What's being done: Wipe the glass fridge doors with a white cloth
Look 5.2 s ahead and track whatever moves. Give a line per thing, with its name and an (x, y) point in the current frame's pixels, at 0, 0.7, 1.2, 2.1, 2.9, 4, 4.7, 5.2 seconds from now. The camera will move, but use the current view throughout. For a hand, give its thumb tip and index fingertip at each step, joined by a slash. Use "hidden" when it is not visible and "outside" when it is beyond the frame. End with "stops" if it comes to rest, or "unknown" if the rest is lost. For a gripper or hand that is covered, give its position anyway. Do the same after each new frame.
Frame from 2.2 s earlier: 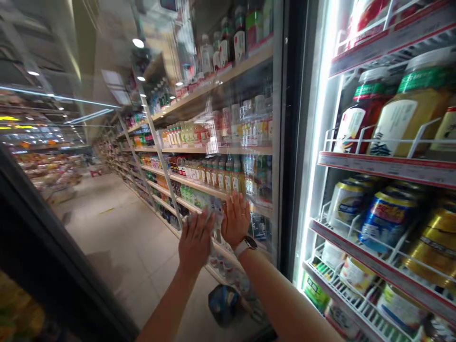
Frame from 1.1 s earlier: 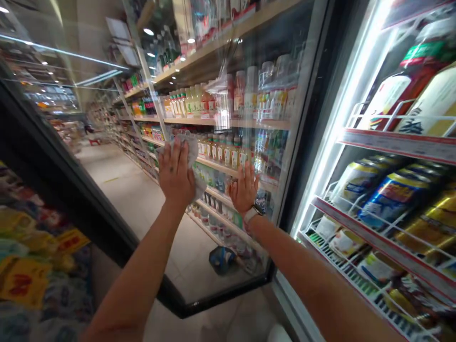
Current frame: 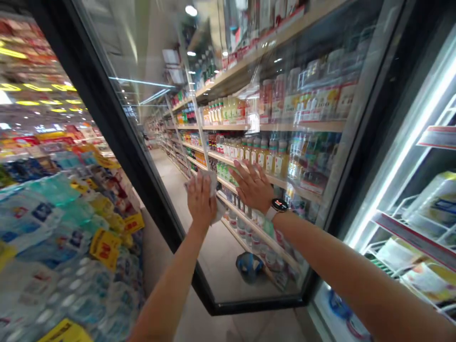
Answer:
white cloth: (207, 190) (217, 191) (200, 172) (203, 171) (204, 170) (190, 222) (202, 209) (221, 148)
glass fridge door: (232, 138) (224, 141) (228, 136) (228, 134) (227, 139) (250, 139) (249, 140) (240, 136)
left hand: (212, 195)/(207, 177) (217, 190)/(218, 173) (201, 174)/(196, 154) (205, 168)/(200, 148) (205, 168)/(199, 148) (193, 218)/(184, 207) (205, 204)/(198, 190) (222, 152)/(218, 126)

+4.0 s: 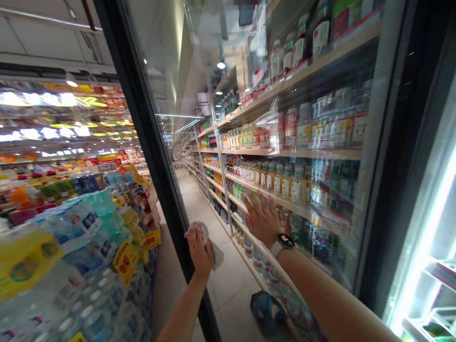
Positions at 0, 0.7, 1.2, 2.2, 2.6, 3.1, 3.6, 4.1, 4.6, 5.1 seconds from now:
white cloth: (204, 243) (216, 232) (235, 175) (266, 173) (271, 239) (263, 183) (280, 242) (291, 199) (290, 213) (298, 213)
glass fridge door: (264, 166) (263, 168) (254, 164) (239, 163) (232, 158) (232, 158) (233, 154) (236, 155) (237, 159) (238, 160)
left hand: (208, 240)/(200, 228) (219, 227)/(213, 212) (236, 178)/(234, 157) (267, 183)/(273, 162) (270, 240)/(286, 232) (263, 188)/(269, 169) (279, 247)/(294, 237) (288, 201)/(301, 185) (289, 215)/(302, 200) (297, 224)/(306, 209)
right hand: (246, 213)/(242, 196) (246, 215)/(243, 197) (254, 216)/(245, 198) (293, 201)/(294, 182) (294, 201)/(295, 182) (306, 207)/(315, 188) (304, 213)/(315, 196) (305, 214)/(316, 197) (304, 220)/(310, 201) (309, 222)/(316, 202)

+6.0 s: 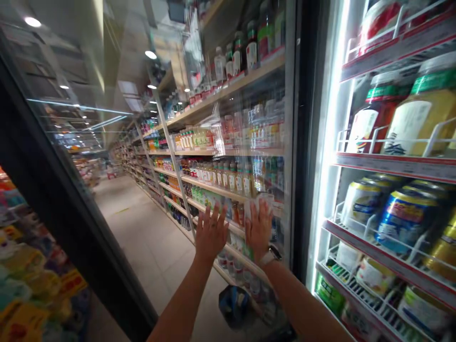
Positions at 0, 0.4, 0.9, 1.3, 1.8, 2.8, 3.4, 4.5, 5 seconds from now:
white cloth: (259, 209) (268, 212) (280, 226) (288, 194) (287, 236) (222, 206) (192, 268) (141, 188) (180, 276)
glass fridge door: (178, 171) (178, 165) (185, 168) (184, 164) (187, 164) (194, 178) (165, 187) (201, 176) (203, 175)
left hand: (226, 222)/(225, 207) (225, 222)/(225, 207) (226, 221)/(225, 206) (225, 222)/(226, 208) (226, 222)/(226, 207) (215, 239)/(217, 217) (164, 231)/(148, 202) (163, 247)/(141, 231) (163, 254)/(146, 234)
right hand: (248, 220)/(252, 205) (257, 220)/(262, 206) (270, 231)/(277, 218) (278, 204)/(283, 188) (278, 242)/(280, 229) (233, 211)/(219, 204) (197, 277)/(187, 279) (155, 202)/(130, 198) (186, 280)/(175, 283)

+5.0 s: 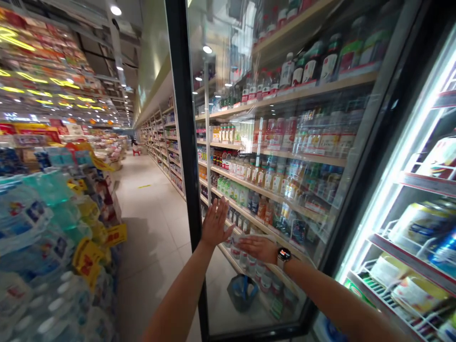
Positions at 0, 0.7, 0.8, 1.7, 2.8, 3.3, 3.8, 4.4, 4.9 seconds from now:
white cloth: (241, 244) (290, 222) (291, 229) (300, 237) (308, 217) (267, 268) hidden hidden hidden
glass fridge door: (278, 166) (264, 164) (263, 165) (264, 167) (263, 163) (273, 179) (348, 248) hidden hidden
left hand: (233, 223)/(227, 204) (280, 214)/(279, 196) (280, 214)/(279, 197) (275, 212)/(278, 197) (270, 220)/(283, 205) (249, 293)/(263, 292) unknown
right hand: (247, 248)/(236, 248) (285, 231)/(274, 229) (290, 238)/(278, 239) (309, 243)/(297, 246) (305, 235)/(304, 221) (251, 304)/(256, 286) unknown

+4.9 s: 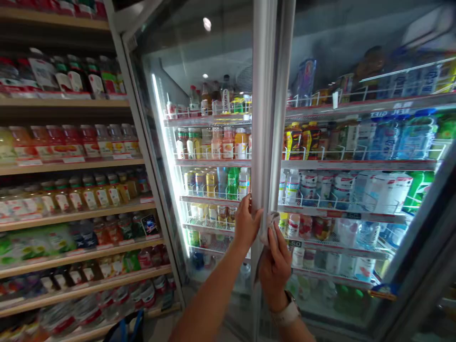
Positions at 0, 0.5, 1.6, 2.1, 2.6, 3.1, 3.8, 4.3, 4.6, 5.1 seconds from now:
white cloth: (270, 231) (233, 211) (178, 192) (176, 185) (184, 208) (179, 178) (178, 177) (187, 207) (197, 176) (207, 211)
left hand: (260, 210)/(253, 195) (227, 203)/(228, 192) (182, 205)/(175, 195) (179, 207)/(173, 196) (180, 195)/(173, 184) (178, 196)/(173, 184) (179, 197)/(174, 185) (179, 195)/(174, 184) (180, 194)/(173, 183) (195, 197)/(190, 185)
right hand: (270, 246)/(272, 231) (232, 222)/(231, 210) (183, 200)/(173, 195) (180, 193)/(172, 188) (185, 215)/(179, 212) (183, 189)/(175, 184) (184, 185)/(174, 179) (191, 212)/(186, 211) (201, 184)/(192, 179) (207, 217)/(201, 214)

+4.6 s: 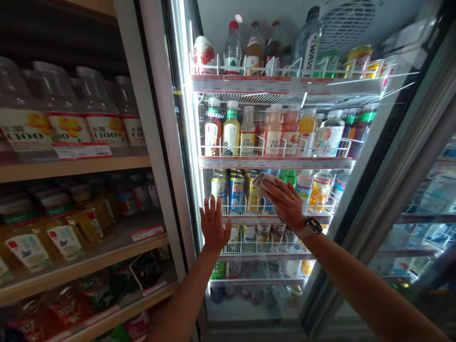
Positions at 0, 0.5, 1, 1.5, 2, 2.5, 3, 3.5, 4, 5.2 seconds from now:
white cloth: (266, 183) (268, 236) (287, 182) (270, 239) (283, 195) (294, 210) (301, 230) (329, 183) (320, 197) (331, 175)
left hand: (230, 217)/(220, 200) (260, 219)/(252, 200) (260, 218)/(252, 200) (259, 219)/(253, 201) (260, 218)/(253, 200) (281, 217)/(278, 201) (290, 212)/(286, 197) (288, 212)/(282, 196) (288, 213)/(281, 196) (288, 214)/(286, 199)
right hand: (271, 197)/(260, 190) (271, 246)/(262, 244) (288, 196)/(282, 189) (274, 249)/(265, 248) (287, 207)/(277, 202) (304, 217)/(294, 216) (312, 241)/(301, 239) (332, 197)/(324, 189) (330, 207)/(322, 201) (340, 189)/(332, 182)

